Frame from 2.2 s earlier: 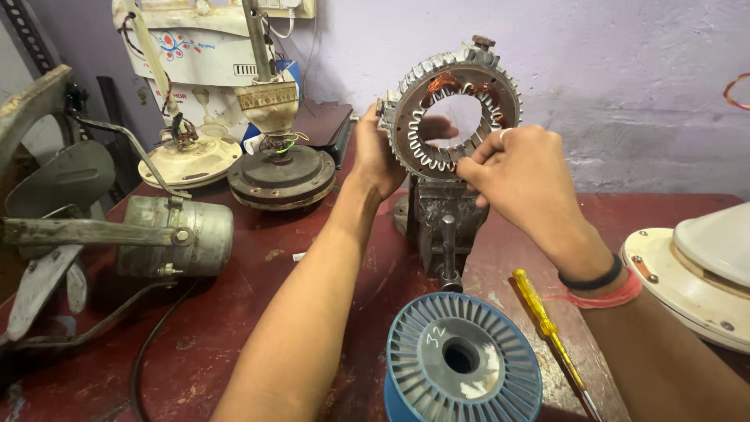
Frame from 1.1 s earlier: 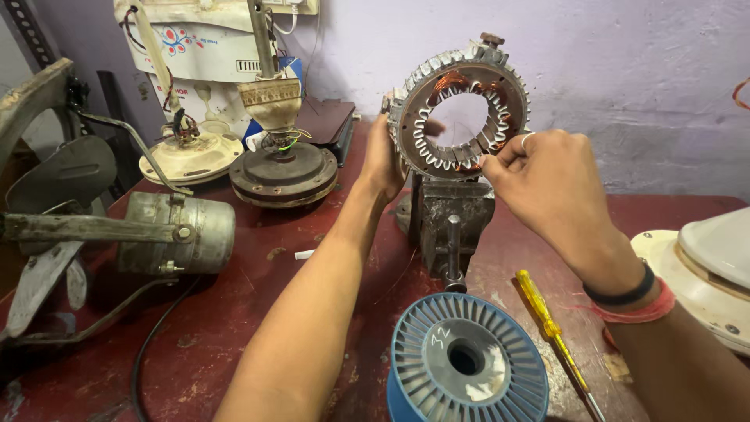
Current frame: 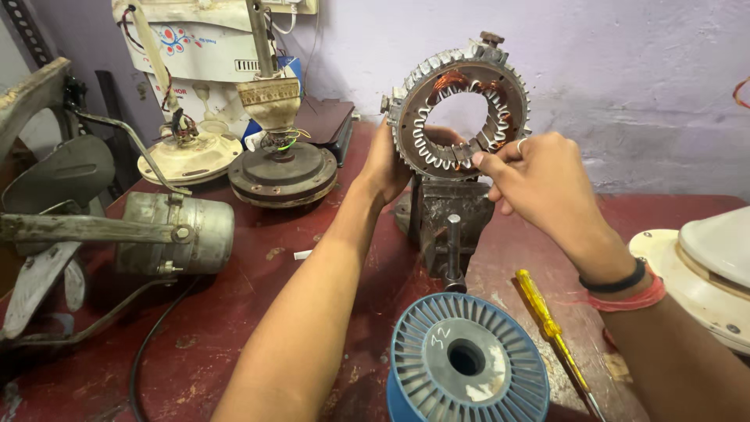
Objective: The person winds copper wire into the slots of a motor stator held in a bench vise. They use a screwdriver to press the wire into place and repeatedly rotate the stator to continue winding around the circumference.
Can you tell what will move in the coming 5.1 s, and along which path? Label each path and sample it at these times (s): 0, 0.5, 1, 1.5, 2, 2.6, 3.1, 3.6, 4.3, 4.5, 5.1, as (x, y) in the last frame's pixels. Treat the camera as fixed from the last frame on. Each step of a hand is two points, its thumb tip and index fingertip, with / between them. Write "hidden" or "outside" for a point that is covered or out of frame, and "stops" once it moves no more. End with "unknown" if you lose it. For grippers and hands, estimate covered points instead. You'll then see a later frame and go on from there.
left hand: (401, 105)/(451, 133) (396, 106)/(452, 132) (397, 105)/(454, 130) (402, 108)/(459, 132) (402, 108)/(455, 135) (392, 108)/(442, 120) (410, 171)/(447, 127) (470, 175)/(440, 122) (467, 172)/(442, 123) (466, 171)/(442, 125) (414, 182)/(390, 177)
right hand: (480, 156)/(491, 172) (489, 159)/(486, 172) (489, 158)/(487, 175) (479, 155)/(492, 180) (488, 158)/(488, 187) (478, 156)/(489, 188) (479, 164)/(489, 190) (491, 166)/(497, 193) (510, 150)/(530, 119) (503, 155)/(508, 85) (493, 165)/(487, 128)

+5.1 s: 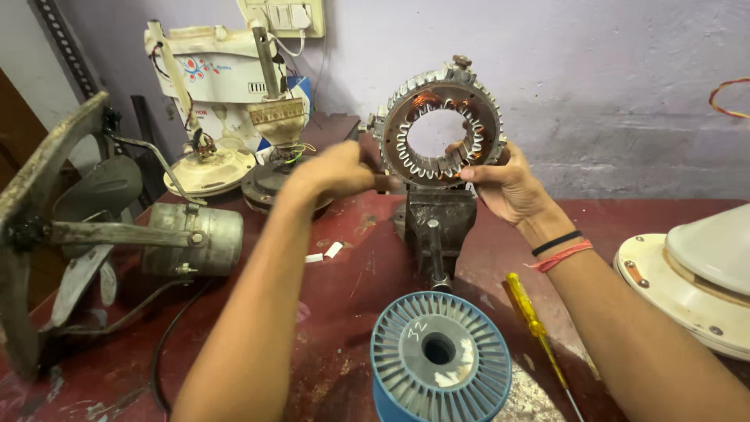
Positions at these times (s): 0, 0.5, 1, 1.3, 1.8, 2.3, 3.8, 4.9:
left hand: (396, 189)/(377, 185) (467, 188)/(460, 202) (442, 153)/(451, 137) (447, 162)/(462, 149) (452, 181)/(457, 185) (466, 179)/(454, 197) (502, 177)/(485, 285) (397, 118)/(435, 153)
right hand: (467, 173)/(463, 139) (464, 171)/(467, 139) (465, 173)/(466, 136) (467, 172)/(465, 137) (467, 173)/(463, 133) (467, 171)/(464, 137) (525, 163)/(449, 218) (457, 164)/(463, 178)

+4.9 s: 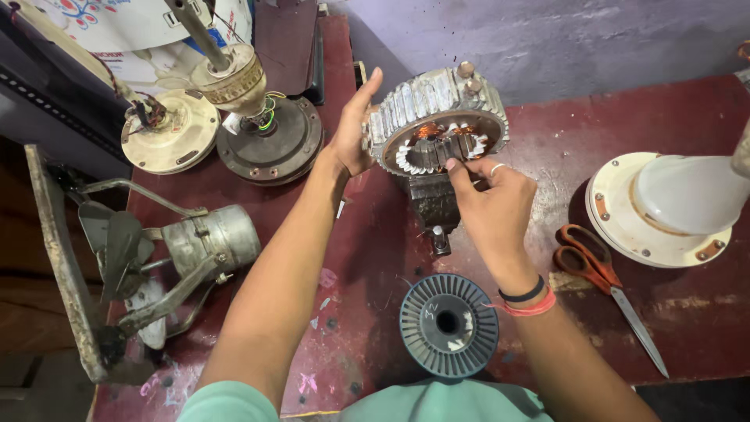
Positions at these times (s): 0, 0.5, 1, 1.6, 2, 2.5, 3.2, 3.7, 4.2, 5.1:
left hand: (376, 72)/(424, 106) (381, 72)/(426, 92) (352, 84)/(410, 98) (342, 131)/(372, 108) (412, 197)/(407, 170) (460, 189)/(454, 178) (466, 196)/(461, 177) (471, 180)/(461, 150) (470, 201)/(458, 164) (465, 209)/(465, 194)
right hand: (454, 160)/(460, 166) (456, 165)/(460, 172) (453, 172)/(461, 176) (466, 236)/(495, 214) (478, 161)/(508, 95) (455, 164)/(459, 111) (463, 163)/(462, 112) (474, 159)/(485, 92) (461, 157)/(467, 105) (465, 167)/(463, 116)

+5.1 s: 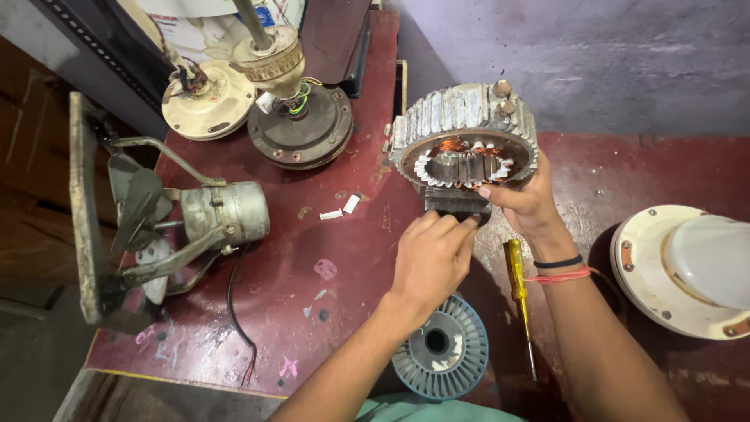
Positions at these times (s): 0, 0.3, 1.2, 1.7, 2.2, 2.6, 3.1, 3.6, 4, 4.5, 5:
left hand: (472, 233)/(475, 218) (476, 251)/(479, 242) (461, 184)/(444, 215) (453, 177)/(443, 208) (464, 200)/(450, 211) (360, 151)/(370, 140) (415, 104)/(441, 112) (468, 118)/(480, 118) (466, 121)/(481, 117) (459, 121)/(472, 124) (454, 121)/(468, 122)
right hand: (481, 191)/(489, 139) (467, 192)/(485, 141) (481, 112)/(468, 108) (499, 108)/(493, 112) (532, 88)/(532, 96) (439, 242)/(462, 189) (426, 222)/(463, 165) (424, 217)/(456, 160) (427, 216)/(457, 164) (450, 210)/(468, 187) (459, 188)/(466, 192)

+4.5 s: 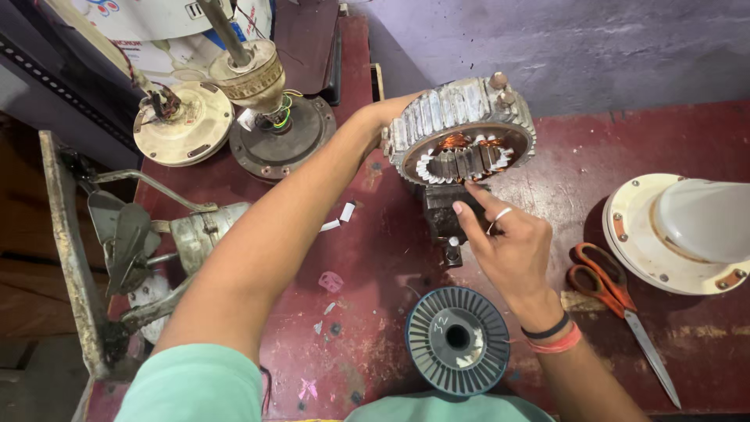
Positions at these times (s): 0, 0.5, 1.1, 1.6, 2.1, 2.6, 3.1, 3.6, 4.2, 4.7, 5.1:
motor stator with copper windings: (461, 131) (461, 131) (461, 131) (461, 131) (461, 131) (461, 131) (461, 131) (461, 131) (480, 133) (482, 133) (496, 133)
dark metal bench vise: (446, 212) (446, 212) (446, 212) (446, 212) (446, 212) (446, 212) (446, 212) (460, 207) (464, 195) (429, 185) (434, 183)
yellow-handled screwdriver: (557, 308) (557, 308) (557, 308) (557, 308) (557, 308) (557, 308) (557, 308) (557, 308) (557, 308) (545, 283) (569, 269)
left hand: (449, 117)/(461, 119) (445, 118)/(457, 118) (419, 90)/(423, 85) (484, 218)/(482, 188) (481, 212)/(479, 180) (478, 213)/(475, 185) (393, 186)/(393, 158) (410, 140)/(418, 132) (429, 188)/(420, 156) (374, 135)/(358, 120) (384, 160)/(378, 159)
right hand: (460, 206)/(474, 181) (466, 184)/(474, 187) (491, 211)/(502, 195) (488, 193)/(518, 106) (483, 181)/(497, 105) (481, 184)/(489, 125) (495, 254)/(513, 235) (458, 282)/(488, 254) (541, 249)/(559, 238) (522, 261)/(545, 240) (548, 262)/(558, 247)

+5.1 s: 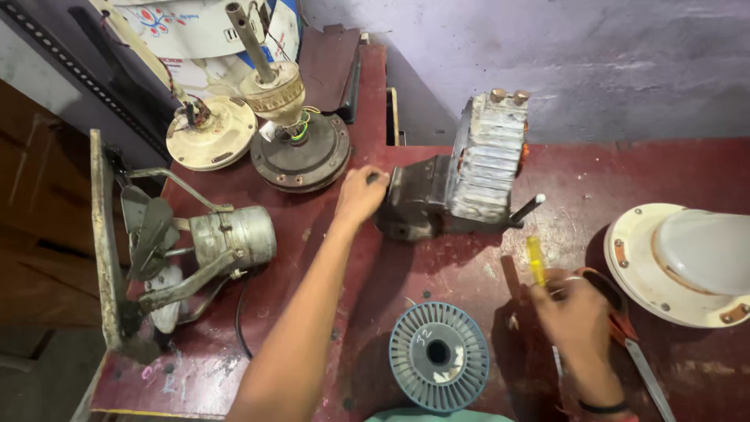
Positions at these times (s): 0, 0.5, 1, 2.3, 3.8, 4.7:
motor stator with copper windings: (490, 157) (482, 138) stops
dark metal bench vise: (429, 199) (417, 211) (432, 213) (430, 211) (432, 212) (431, 224)
yellow-handled screwdriver: (543, 287) (615, 256) (478, 256) (447, 233) (439, 232) (452, 233)
left hand: (385, 175)/(380, 174) (393, 224)/(368, 217) (432, 173)/(397, 159) (441, 160)/(422, 162) (443, 160)/(424, 162) (443, 166)/(425, 168)
right hand: (535, 286)/(546, 273) (590, 267)/(626, 256) (468, 240)/(487, 234) (448, 228)/(457, 229) (441, 222)/(451, 228) (447, 208)/(461, 214)

